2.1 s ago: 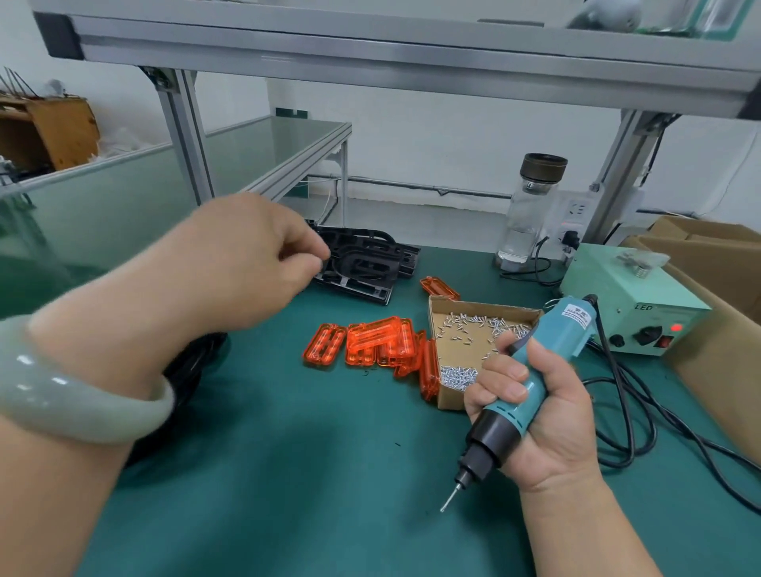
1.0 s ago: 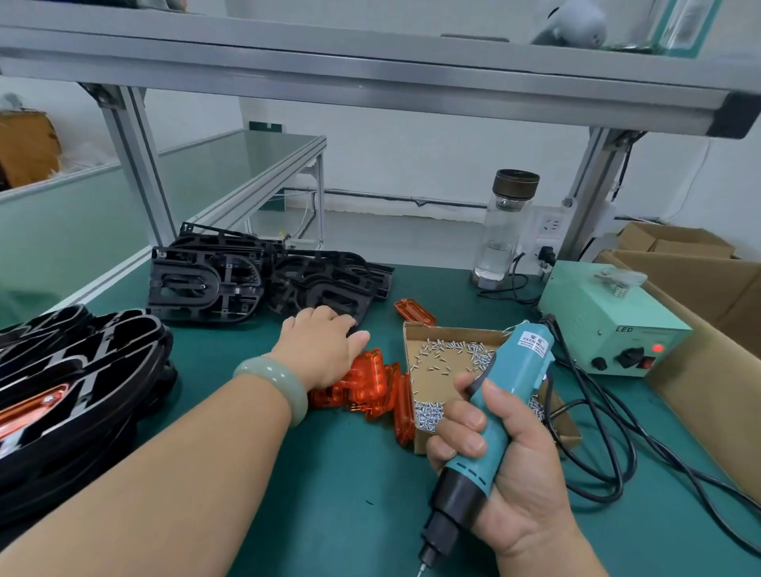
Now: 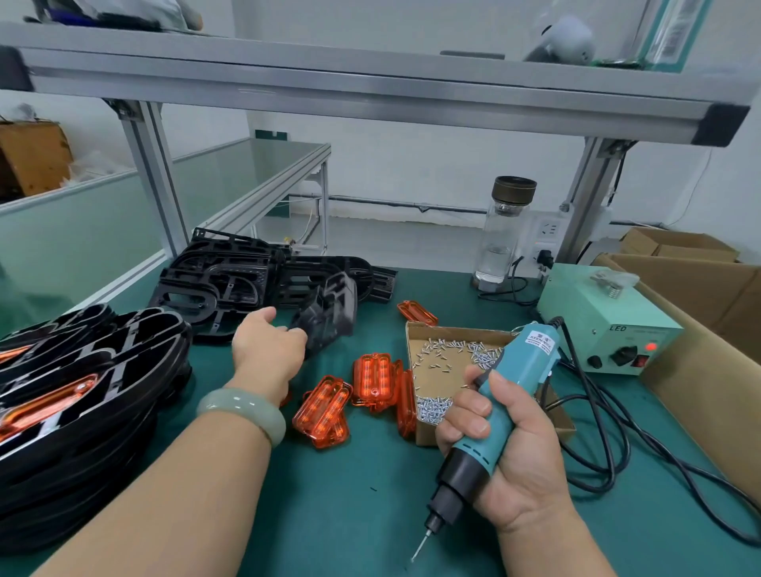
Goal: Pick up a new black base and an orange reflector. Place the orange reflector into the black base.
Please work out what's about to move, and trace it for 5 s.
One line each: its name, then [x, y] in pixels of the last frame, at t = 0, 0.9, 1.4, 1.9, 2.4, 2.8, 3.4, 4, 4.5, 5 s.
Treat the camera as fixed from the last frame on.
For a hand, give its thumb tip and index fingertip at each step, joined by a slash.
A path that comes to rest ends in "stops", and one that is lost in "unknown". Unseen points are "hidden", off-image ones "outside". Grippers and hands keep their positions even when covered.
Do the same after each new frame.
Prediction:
teal electric screwdriver: [496, 416] [564, 422] [565, 417] [561, 417] [557, 416] [559, 418] [555, 419] stops
black plastic base: [323, 315] [362, 506] [376, 509] stops
orange reflector: [322, 406] [322, 406] [322, 406] [310, 393] [314, 379] [351, 413] [361, 442] [342, 485] [344, 498] [343, 500]
left hand: [294, 327]/[267, 303] [330, 443]/[359, 428] [351, 443]/[383, 445] [334, 393]/[295, 350] [311, 385]/[304, 363] [340, 439]/[344, 390] [345, 467]/[358, 401] [330, 479]/[342, 441] [338, 495]/[339, 467] [340, 506]/[333, 484]
right hand: [484, 376]/[471, 371] [584, 384]/[558, 361] [562, 374]/[557, 369] [555, 373]/[550, 370] [552, 374]/[547, 371] [553, 375]/[547, 372] [550, 375]/[544, 373] [549, 375]/[543, 372] [543, 378]/[538, 373] [542, 378]/[537, 372]

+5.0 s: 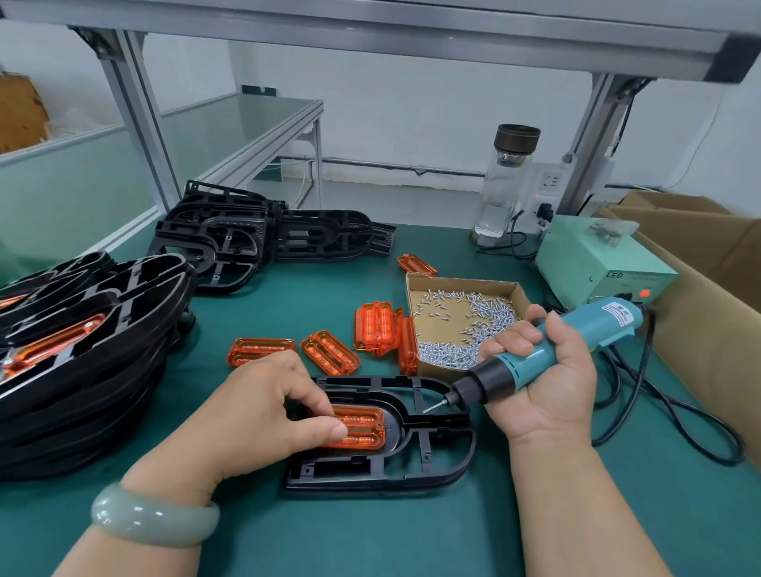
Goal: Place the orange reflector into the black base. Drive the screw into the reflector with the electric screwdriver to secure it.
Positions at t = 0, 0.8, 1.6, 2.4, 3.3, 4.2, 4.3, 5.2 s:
teal electric screwdriver: [547, 351] [542, 353] [549, 351] [541, 351] [538, 348] [529, 348] [532, 346] [524, 343]
black plastic base: [380, 435] [399, 430] [414, 431] stops
orange reflector: [351, 427] [367, 423] [381, 424] stops
small silver screw: hidden hidden hidden hidden hidden [349, 338] [354, 339] [375, 343]
left hand: [347, 434]/[340, 415] [352, 421]/[349, 413] [368, 407]/[358, 418] [444, 330]/[441, 326] [446, 304]/[472, 289] [341, 331]/[345, 315] [345, 332]/[356, 324] [358, 344]/[371, 347]
right hand: [540, 315]/[536, 311] [538, 315]/[533, 312] [545, 313]/[540, 311] [533, 311]/[526, 307] [529, 310]/[523, 306] [523, 306]/[515, 306] [545, 301]/[520, 306] [512, 302]/[514, 295]

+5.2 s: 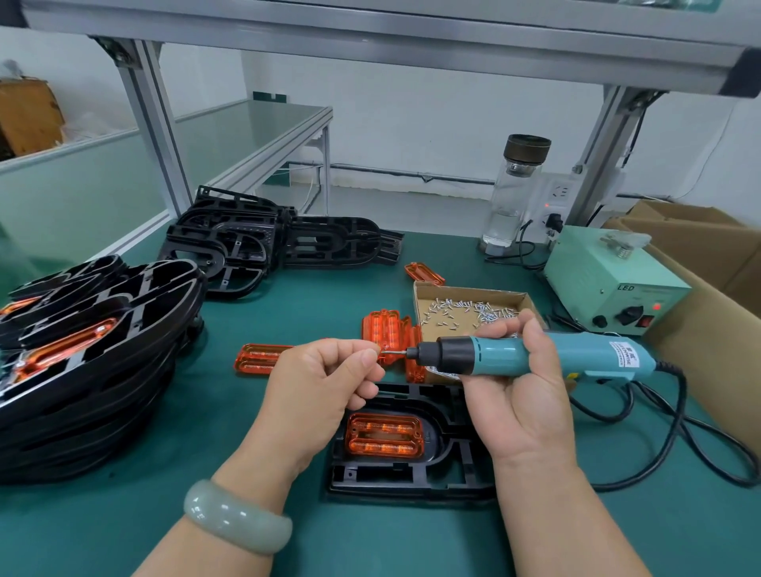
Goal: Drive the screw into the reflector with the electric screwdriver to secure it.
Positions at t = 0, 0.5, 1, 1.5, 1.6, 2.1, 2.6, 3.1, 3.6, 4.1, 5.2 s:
teal electric screwdriver: [535, 356] [530, 357] [536, 354] [538, 354] [538, 353] [580, 350] [582, 347] [580, 339] [556, 306] [498, 283] [508, 286]
black plastic base: [416, 444] [416, 444] [416, 444] [416, 444] [416, 444] [416, 444] [426, 457] [427, 456] [425, 457] stops
orange reflector: [384, 435] [384, 435] [384, 435] [384, 435] [384, 435] [384, 435] [409, 447] stops
small silver screw: [383, 352] [384, 356] [387, 360] [392, 363] [394, 363] [410, 396] [420, 431] [423, 443] stops
left hand: [366, 353]/[379, 356] [372, 353]/[384, 359] [378, 353]/[389, 367] [385, 361]/[389, 365] [388, 362]/[392, 364] [393, 400]/[393, 397] [412, 440]/[419, 429] [411, 441]/[416, 431] [414, 438]/[419, 430] stops
right hand: [523, 314]/[524, 307] [513, 317]/[519, 306] [516, 317]/[525, 304] [523, 315]/[533, 294] [523, 314]/[533, 293] [578, 307]/[567, 295] [552, 308]/[551, 310] [534, 317]/[538, 309] [482, 313]/[491, 293] [426, 318]/[425, 287] [441, 317]/[438, 285]

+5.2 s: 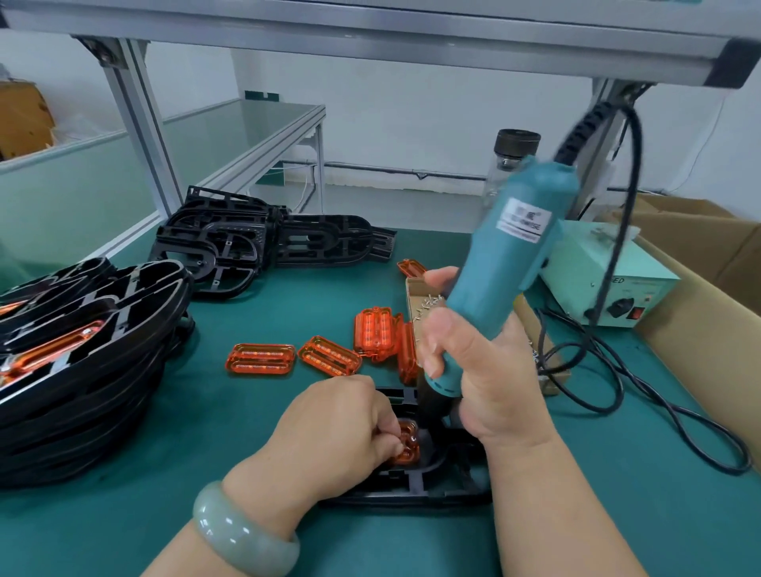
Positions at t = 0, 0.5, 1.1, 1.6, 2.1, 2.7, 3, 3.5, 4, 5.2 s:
teal electric screwdriver: [493, 280] [546, 303] [543, 321] [551, 333] [554, 334] [555, 336] [553, 337] [546, 339] [549, 342] [529, 350]
orange reflector: [402, 443] [401, 444] [401, 447] [382, 443] stops
small silver screw: hidden hidden hidden hidden hidden hidden hidden hidden [397, 316] [396, 373]
left hand: [408, 431]/[407, 424] [410, 433]/[409, 424] [409, 434]/[411, 413] [402, 377]/[410, 371] [420, 335]/[444, 336] [459, 331]/[469, 334] [460, 320]/[469, 329] [462, 320]/[472, 323] [402, 324]/[407, 304] [385, 371]/[398, 361]
right hand: [427, 312]/[424, 281] [463, 320]/[464, 292] [488, 310]/[485, 291] [527, 302]/[519, 292] [536, 305]/[529, 294] [539, 304]/[529, 295] [538, 304]/[530, 295] [534, 305]/[526, 297] [545, 301]/[538, 296] [539, 303]/[529, 314]

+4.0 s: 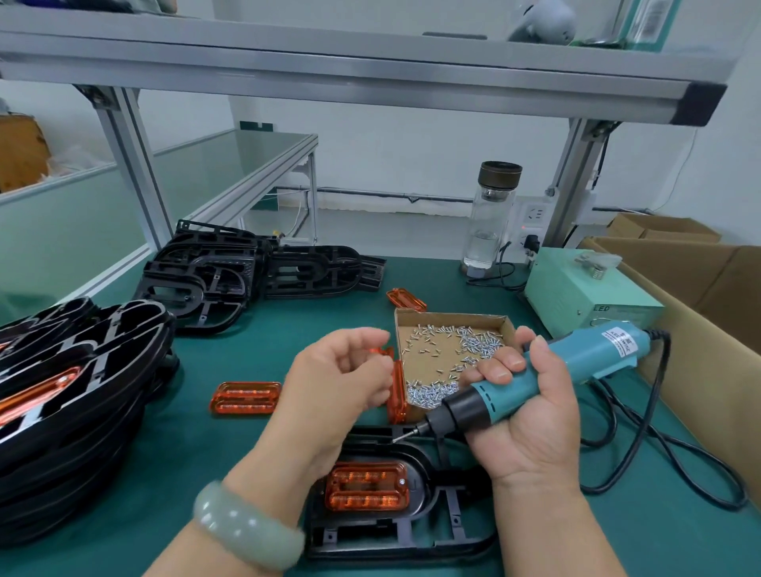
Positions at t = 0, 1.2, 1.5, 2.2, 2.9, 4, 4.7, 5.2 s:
teal electric screwdriver: [535, 378] [516, 387] [517, 386] [527, 385] [486, 370] [360, 322] [357, 319] [352, 317]
small silver screw: [383, 353] [386, 412] [385, 414] [378, 416] [347, 472] [333, 482] stops
left hand: [389, 362]/[393, 341] [371, 412]/[383, 402] [367, 417]/[378, 427] [349, 427]/[349, 417] [347, 506]/[345, 465] [352, 505]/[346, 479] [356, 501]/[348, 488] [357, 499]/[347, 484]
right hand: [529, 336]/[523, 331] [524, 339]/[514, 349] [520, 338]/[514, 356] [526, 335]/[519, 353] [444, 339]/[451, 344] [294, 362]/[298, 340] [294, 369]/[299, 354] [291, 367]/[295, 350]

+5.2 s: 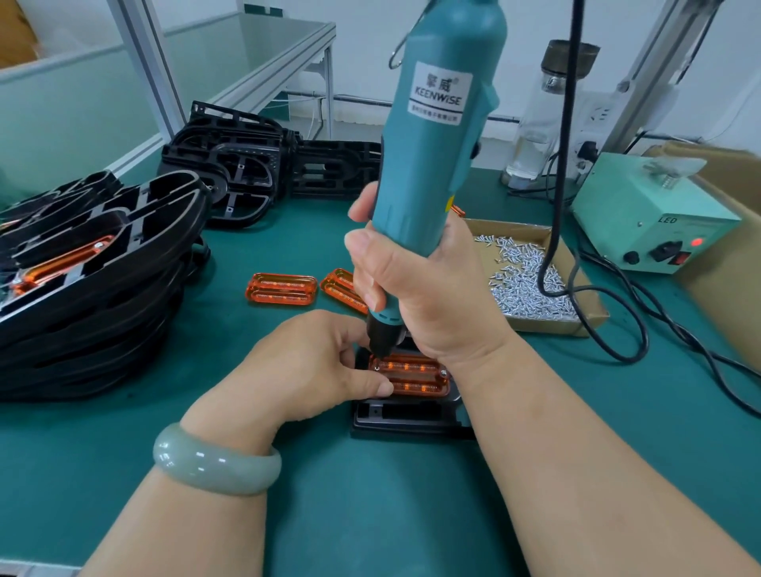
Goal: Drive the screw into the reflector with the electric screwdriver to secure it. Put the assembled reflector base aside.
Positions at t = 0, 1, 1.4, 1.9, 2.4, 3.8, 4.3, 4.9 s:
teal electric screwdriver: [419, 184] [583, 184] [621, 285] [641, 291] [653, 297] [593, 292] [591, 291] [586, 291]
black plastic base: [422, 388] [422, 388] [422, 388] [452, 394] [404, 342] [82, 199] [73, 208] [94, 201]
orange reflector: [409, 375] [410, 374] [409, 375] [410, 391] [358, 346] [44, 213] hidden hidden
small silver screw: [444, 372] [444, 372] [444, 372] [445, 384] [399, 325] hidden hidden hidden
left hand: [400, 383]/[396, 365] [395, 384]/[393, 352] [390, 327]/[394, 329] [437, 340]/[433, 322] [385, 247]/[373, 234] [18, 161]/[73, 136] [34, 143]/[87, 127] [143, 132]/[164, 137]
right hand: [345, 239]/[352, 218] [491, 195]/[500, 176] [619, 239]/[615, 240] [647, 241]/[636, 244] [674, 251]/[660, 246] [615, 254]/[592, 243] [612, 245]/[587, 239] [585, 251]/[577, 247]

